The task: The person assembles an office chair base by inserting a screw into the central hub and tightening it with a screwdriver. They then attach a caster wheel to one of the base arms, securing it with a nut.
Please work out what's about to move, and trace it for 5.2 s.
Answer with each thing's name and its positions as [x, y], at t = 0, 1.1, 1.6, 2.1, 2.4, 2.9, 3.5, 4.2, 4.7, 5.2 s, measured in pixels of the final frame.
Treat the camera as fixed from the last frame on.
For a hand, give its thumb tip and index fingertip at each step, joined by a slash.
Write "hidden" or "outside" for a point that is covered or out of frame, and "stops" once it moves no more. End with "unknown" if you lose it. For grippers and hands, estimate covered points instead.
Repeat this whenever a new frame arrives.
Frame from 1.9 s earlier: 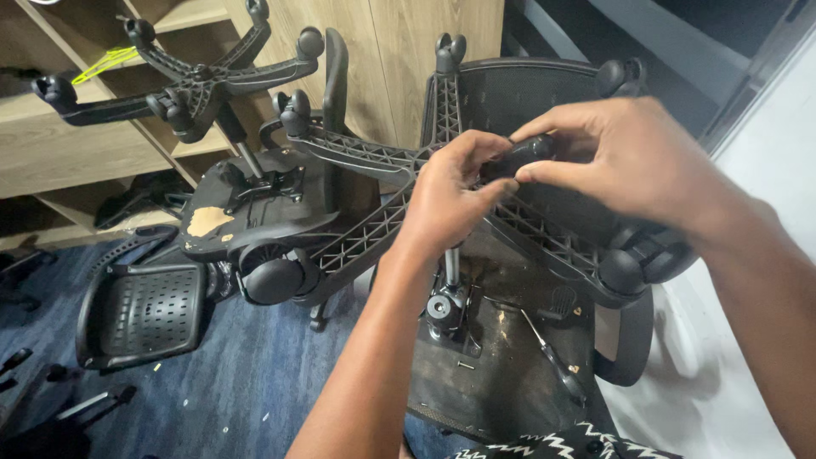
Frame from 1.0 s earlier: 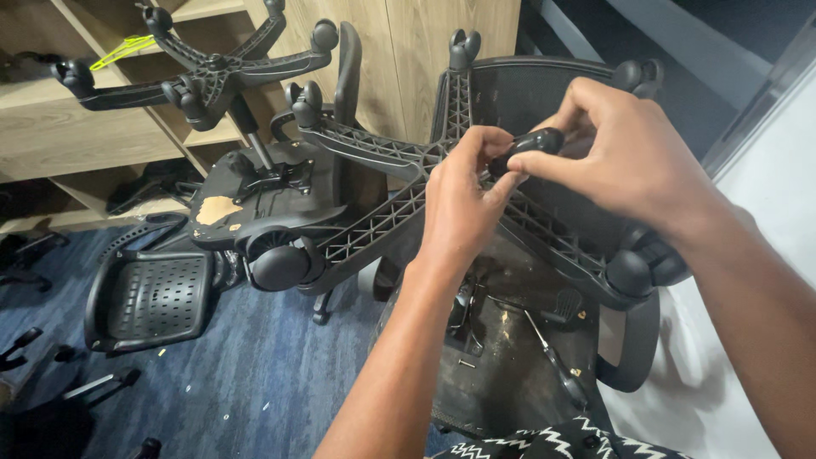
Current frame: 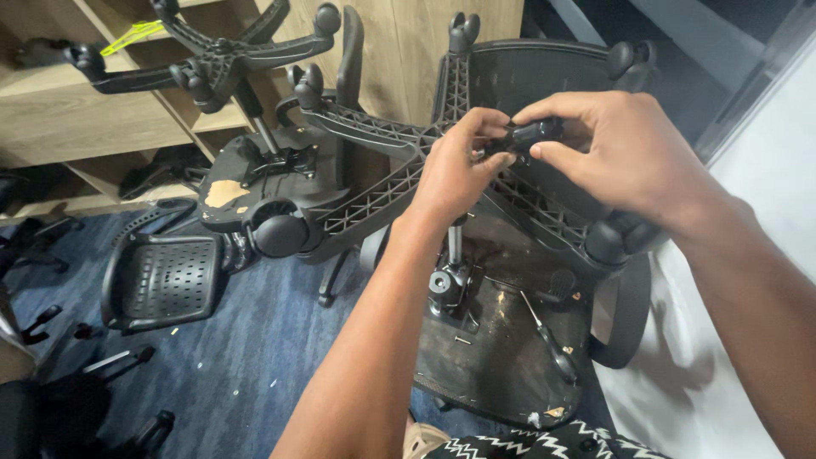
black ribbed-handle screwdriver: [528, 135] [525, 128] [532, 139] [528, 131] [516, 137] [523, 140] [507, 125] [489, 113] [469, 133] [471, 145]
left hand: [512, 161]/[504, 123] [514, 161]/[509, 126] [520, 169]/[515, 134] [517, 156]/[508, 134] [517, 164]/[498, 136] [516, 176]/[507, 137] [501, 153]/[493, 128] [494, 140]/[477, 109] [471, 154]/[458, 120] [460, 164]/[453, 144]
right hand: [534, 155]/[522, 118] [518, 139]/[521, 105] [524, 156]/[530, 119] [530, 148]/[533, 107] [511, 131]/[541, 140] [525, 111]/[536, 114] [490, 132]/[517, 104] [491, 110]/[500, 77] [474, 131]/[477, 98] [484, 116]/[483, 109]

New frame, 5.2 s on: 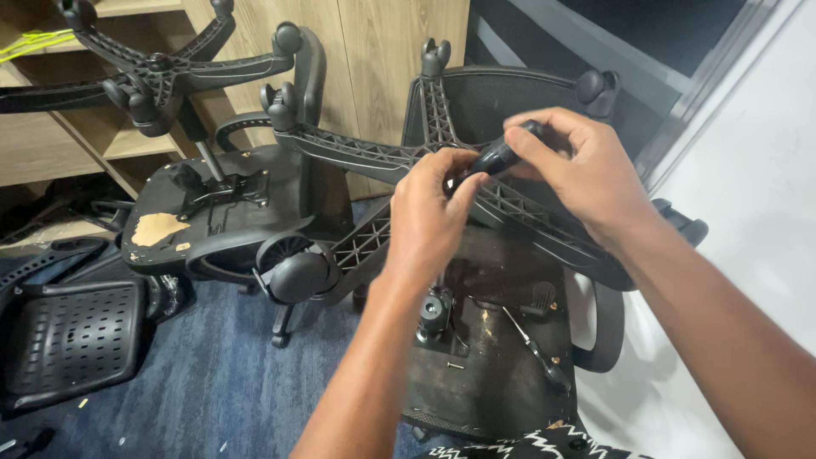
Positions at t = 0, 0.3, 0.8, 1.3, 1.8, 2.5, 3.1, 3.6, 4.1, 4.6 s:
black ribbed-handle screwdriver: [492, 159] [491, 159] [488, 157] [490, 166] [505, 162] [500, 171] [501, 160] [492, 151] [479, 144] [482, 149]
left hand: [482, 179]/[469, 160] [492, 194]/[468, 156] [487, 193]/[466, 157] [485, 192]/[470, 164] [480, 183]/[478, 180] [484, 205]/[471, 169] [478, 193]/[465, 169] [469, 191]/[458, 162] [453, 184]/[442, 162] [457, 180]/[450, 159]
right hand: [511, 130]/[501, 125] [514, 126]/[506, 131] [520, 131]/[513, 132] [528, 131]/[512, 126] [534, 140]/[515, 125] [531, 134]/[518, 146] [517, 132]/[502, 142] [520, 132]/[507, 128] [509, 133]/[498, 112] [512, 132]/[496, 115]

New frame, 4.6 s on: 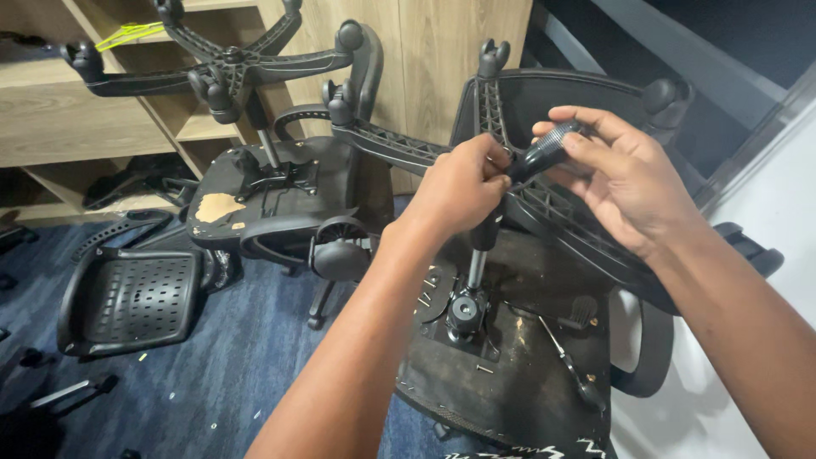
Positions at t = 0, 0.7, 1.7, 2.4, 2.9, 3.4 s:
black ribbed-handle screwdriver: [539, 153] [544, 167] [550, 175] [548, 172] [555, 162] [559, 169]
left hand: [509, 182]/[504, 161] [514, 196]/[506, 171] [505, 207]/[501, 184] [513, 215]/[507, 188] [513, 198]/[509, 177] [515, 198]/[514, 183]
right hand: [574, 138]/[558, 118] [577, 141]/[561, 125] [579, 162]/[565, 137] [587, 147]/[575, 143] [590, 139]/[578, 131] [597, 141]/[578, 140]

